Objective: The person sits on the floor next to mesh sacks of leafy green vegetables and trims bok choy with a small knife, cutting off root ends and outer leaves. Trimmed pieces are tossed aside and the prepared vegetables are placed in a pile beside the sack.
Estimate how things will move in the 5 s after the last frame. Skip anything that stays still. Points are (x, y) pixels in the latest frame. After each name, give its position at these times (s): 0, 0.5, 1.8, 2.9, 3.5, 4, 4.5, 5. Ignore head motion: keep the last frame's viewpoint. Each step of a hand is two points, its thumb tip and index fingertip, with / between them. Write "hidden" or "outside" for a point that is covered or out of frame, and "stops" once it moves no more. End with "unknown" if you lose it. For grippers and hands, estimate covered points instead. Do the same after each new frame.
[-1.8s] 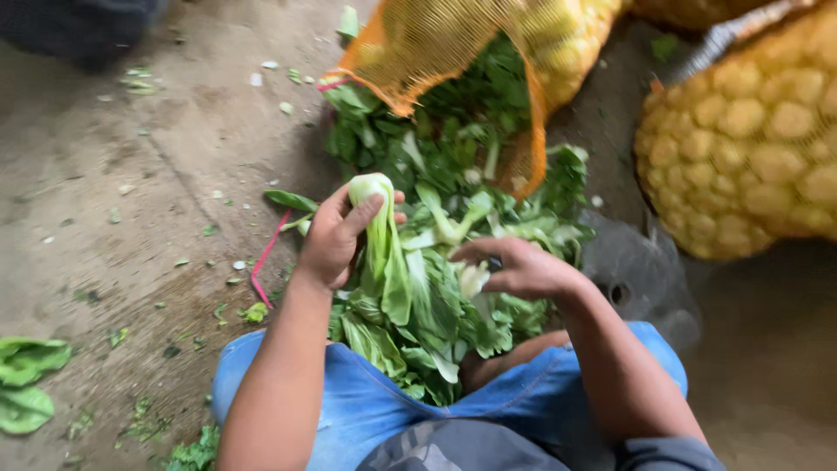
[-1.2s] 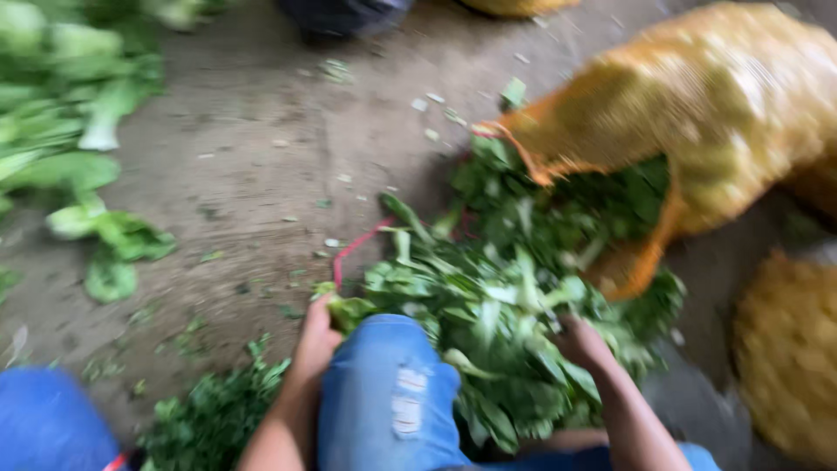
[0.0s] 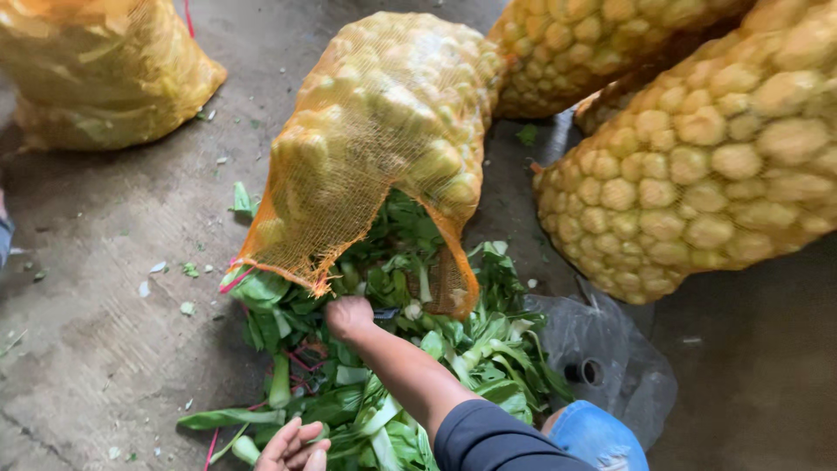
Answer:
small knife: (382, 314) (339, 327) (497, 458) (447, 470) outside (448, 434) outside hidden
plump bok choy with round pale base: hidden hidden (388, 461) outside outside outside outside (394, 457)
left hand: (325, 436)/(300, 404) (321, 405)/(301, 385) outside/(356, 436) outside outside outside outside/(392, 434) (408, 463)/(378, 421)
right hand: (333, 317)/(335, 319) (366, 341)/(367, 337) (501, 466)/(488, 443) outside/(442, 449) outside/(448, 452) (462, 438)/(452, 420) outside/(426, 447) outside/(437, 425)

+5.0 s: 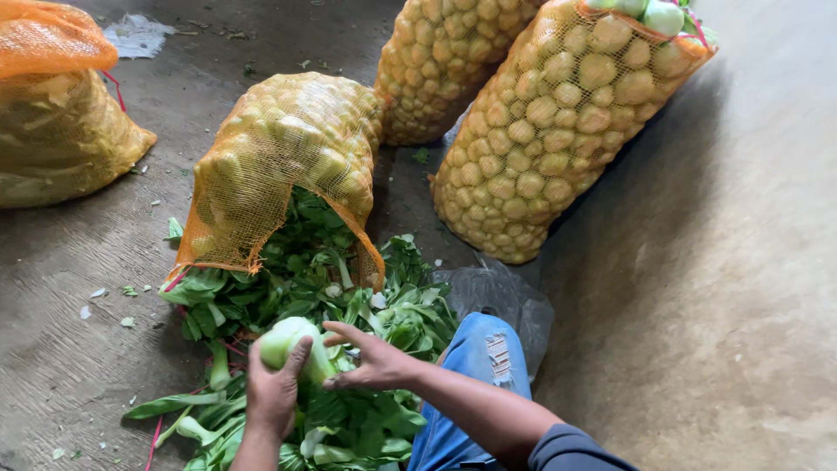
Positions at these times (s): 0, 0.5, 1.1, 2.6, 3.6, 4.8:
small knife: hidden hidden (356, 350) (386, 294) hidden (337, 296)
plump bok choy with round pale base: (296, 348) (354, 352) (317, 346) (237, 319) outside hidden
left hand: (302, 343)/(283, 331) (316, 340)/(298, 330) (342, 360)/(308, 328) (263, 323)/(213, 305) outside (225, 320)/(211, 312)
right hand: (332, 386)/(325, 320) (379, 377)/(355, 318) (354, 370)/(334, 328) (368, 307)/(364, 303) (340, 338)/(337, 325) (293, 308)/(294, 301)

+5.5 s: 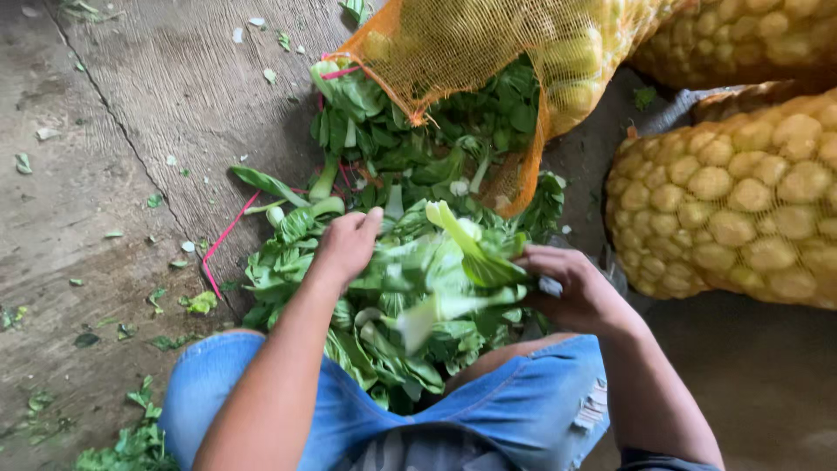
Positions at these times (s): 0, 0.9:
small knife: (549, 285) (440, 417)
small leafy bok choy: (476, 251) (403, 369)
left hand: (391, 219)/(387, 234) (443, 350)/(409, 347)
right hand: (515, 302)/(502, 273) (461, 421)/(443, 406)

